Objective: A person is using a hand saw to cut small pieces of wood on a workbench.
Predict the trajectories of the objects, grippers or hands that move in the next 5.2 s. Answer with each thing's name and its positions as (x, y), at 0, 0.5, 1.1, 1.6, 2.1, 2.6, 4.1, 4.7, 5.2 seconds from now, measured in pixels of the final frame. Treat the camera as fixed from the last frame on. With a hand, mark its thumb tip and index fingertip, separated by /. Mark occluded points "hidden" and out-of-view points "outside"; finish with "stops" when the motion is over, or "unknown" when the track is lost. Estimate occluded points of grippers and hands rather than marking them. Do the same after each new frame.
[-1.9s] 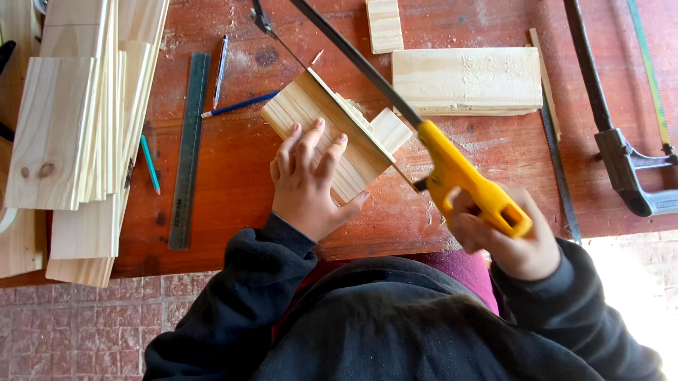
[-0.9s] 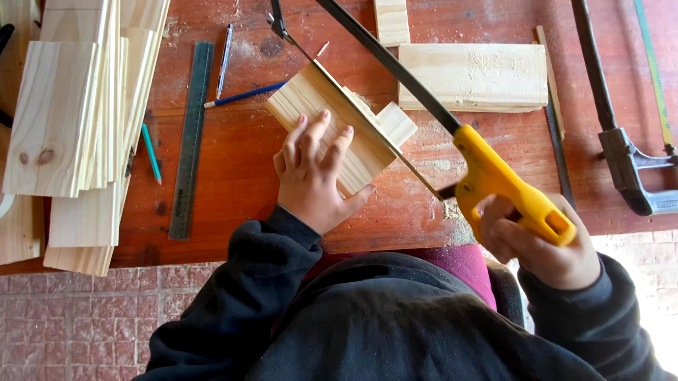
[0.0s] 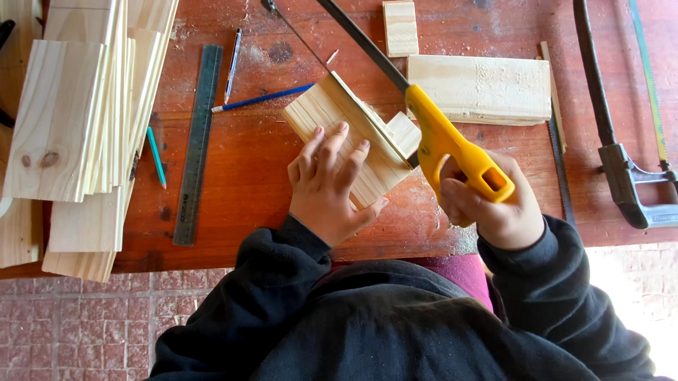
yellow-handled hacksaw: (418, 101) (458, 140) (467, 160) (495, 180) (461, 149) (454, 147) (457, 165) (458, 170) (455, 160)
right hand: (445, 182)/(452, 193) (486, 220)/(498, 239) (488, 241)/(495, 257) (525, 262)/(523, 283) (480, 231)/(491, 246) (480, 233)/(478, 245) (477, 244)/(481, 256) (476, 250)/(473, 254) (465, 235)/(472, 256)

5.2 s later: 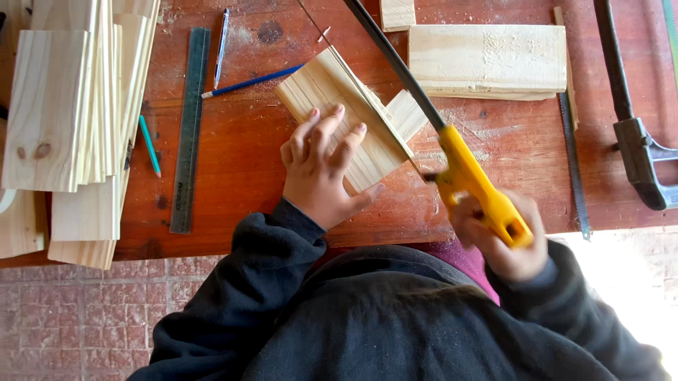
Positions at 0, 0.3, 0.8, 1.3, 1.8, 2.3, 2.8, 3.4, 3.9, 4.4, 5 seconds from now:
yellow-handled hacksaw: (451, 140) (465, 169) (454, 160) (454, 134) (455, 136) (445, 146) (436, 168) (445, 167) (445, 125) (453, 156) (442, 147)
wide grooved pine board: (344, 120) (344, 119) (346, 121) (338, 117) (330, 115) (330, 106) (332, 105) (348, 110) stops
left hand: (382, 184)/(363, 129) (382, 184)/(360, 129) (381, 186)/(364, 131) (378, 182)/(357, 127) (368, 169)/(348, 119) (314, 103)/(293, 68) (311, 63)/(296, 55) (325, 62)/(307, 60) stops
right hand: (462, 219)/(470, 241) (484, 247)/(480, 248) (472, 239)/(479, 246) (472, 218)/(471, 225) (479, 218)/(478, 231) (467, 233)/(466, 236) (442, 264)/(450, 266) (445, 251)/(453, 268) (448, 218)/(443, 222) (453, 242)/(461, 263) (443, 226)/(444, 242)

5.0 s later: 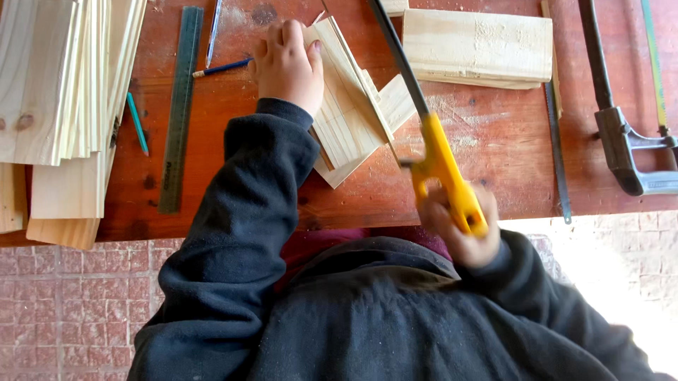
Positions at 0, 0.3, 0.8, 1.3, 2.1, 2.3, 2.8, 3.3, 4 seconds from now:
yellow-handled hacksaw: (432, 128) (454, 164) (452, 180) (453, 146) (547, 124) (578, 112) (599, 128) (564, 131) (481, 134)
wide grooved pine board: (339, 93) (337, 92) (329, 88) (328, 86) (349, 47) (446, 52) (508, 111) (382, 92) (316, 104)
left hand: (314, 43)/(300, 42) (309, 41)/(296, 40) (300, 38)/(288, 38) (299, 37)/(287, 38) (300, 10)/outside (363, 29)/outside (428, 98)/(431, 56) (312, 40)/(305, 14) (294, 68)/(268, 37)
right hand: (431, 206)/(432, 222) (454, 240)/(451, 252) (456, 254)/(457, 262) (457, 231)/(454, 246) (543, 246)/(535, 247) (560, 241)/(553, 241) (579, 250)/(568, 253) (550, 253)/(550, 255) (488, 246)/(490, 247)

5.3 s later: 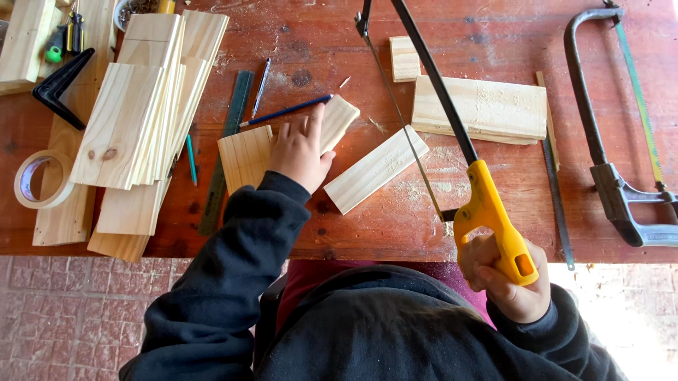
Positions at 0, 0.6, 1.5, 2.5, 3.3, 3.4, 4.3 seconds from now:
yellow-handled hacksaw: (479, 174) (510, 164) (461, 153) (471, 183) (547, 157) (563, 155) (552, 172)
wide grooved pine board: (246, 164) (246, 164) (246, 164) (295, 214) (379, 198) (405, 163) (471, 136)
narrow thin pine plank: (376, 169) (383, 161) (317, 54) stops
small bunch of pine offcuts: (323, 127) (371, 155) (302, 45) stops
left hand: (331, 154)/(320, 106) (364, 186)/(361, 131) (275, 144)/(256, 91) (323, 199)/(279, 147) (351, 150)/(352, 152) (376, 113)/(375, 107) (435, 107)/(443, 90)
right hand: (480, 272)/(483, 273) (502, 262)/(504, 264) (461, 243)/(465, 247) (472, 280)/(474, 281) (537, 257)/(531, 264) (546, 256)/(543, 259) (544, 259)/(546, 264)

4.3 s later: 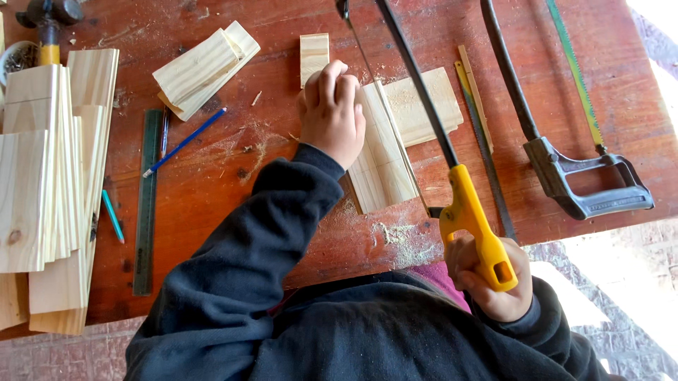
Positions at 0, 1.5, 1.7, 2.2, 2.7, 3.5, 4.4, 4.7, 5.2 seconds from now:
yellow-handled hacksaw: (460, 178) (456, 154) (468, 187) (481, 203) (484, 192) (481, 198) (455, 147) (461, 175) (454, 150)
left hand: (353, 110)/(353, 92) (374, 110)/(352, 88) (374, 106)/(355, 89) (372, 107)/(354, 91) (372, 105)/(354, 88) (370, 105)/(352, 89) (367, 102)/(348, 87) stops
right hand: (459, 277)/(466, 278) (452, 228)/(452, 256) (460, 261)/(464, 294) (476, 277)/(475, 293) (478, 271)/(483, 284) (473, 273)/(475, 299) (455, 225)/(458, 241) (454, 247)/(461, 275) (448, 225)/(452, 241)

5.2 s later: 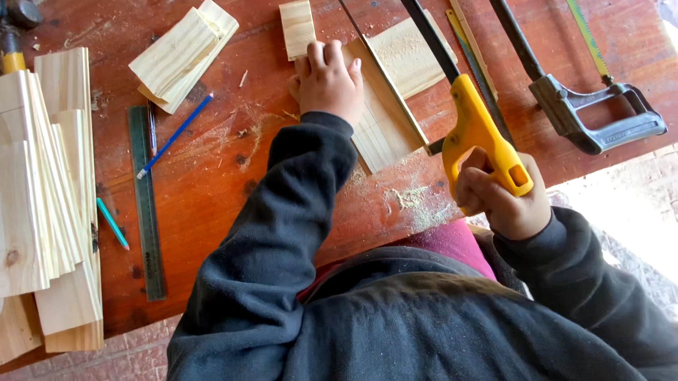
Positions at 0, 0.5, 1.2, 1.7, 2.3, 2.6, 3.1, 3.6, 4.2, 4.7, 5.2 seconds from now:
yellow-handled hacksaw: (464, 89) (468, 124) (463, 87) (479, 143) (452, 84) (463, 106) (452, 100) (468, 140) (444, 92) (469, 128) (456, 117)
wide grooved pine board: (379, 110) (377, 108) (376, 104) (375, 104) (374, 100) (375, 99) (371, 102) (369, 105) (368, 103) (363, 105) (362, 101)
left hand: (356, 63)/(339, 54) (354, 60)/(338, 52) (353, 58)/(335, 48) (349, 57)/(333, 49) (350, 56)/(333, 50) (352, 53)/(335, 44) (349, 55)/(331, 52) (344, 56)/(331, 53) (343, 58)/(324, 49) (339, 57)/(322, 49) (337, 59)/(321, 42)
right hand: (467, 170)/(472, 186) (472, 205)/(485, 232) (469, 175)/(469, 189) (478, 216)/(489, 240) (458, 164)/(454, 176) (462, 183)/(467, 192) (453, 183)/(456, 205) (470, 212)/(477, 237) (448, 175)/(452, 195) (471, 206)/(475, 232) (484, 224)/(487, 180)

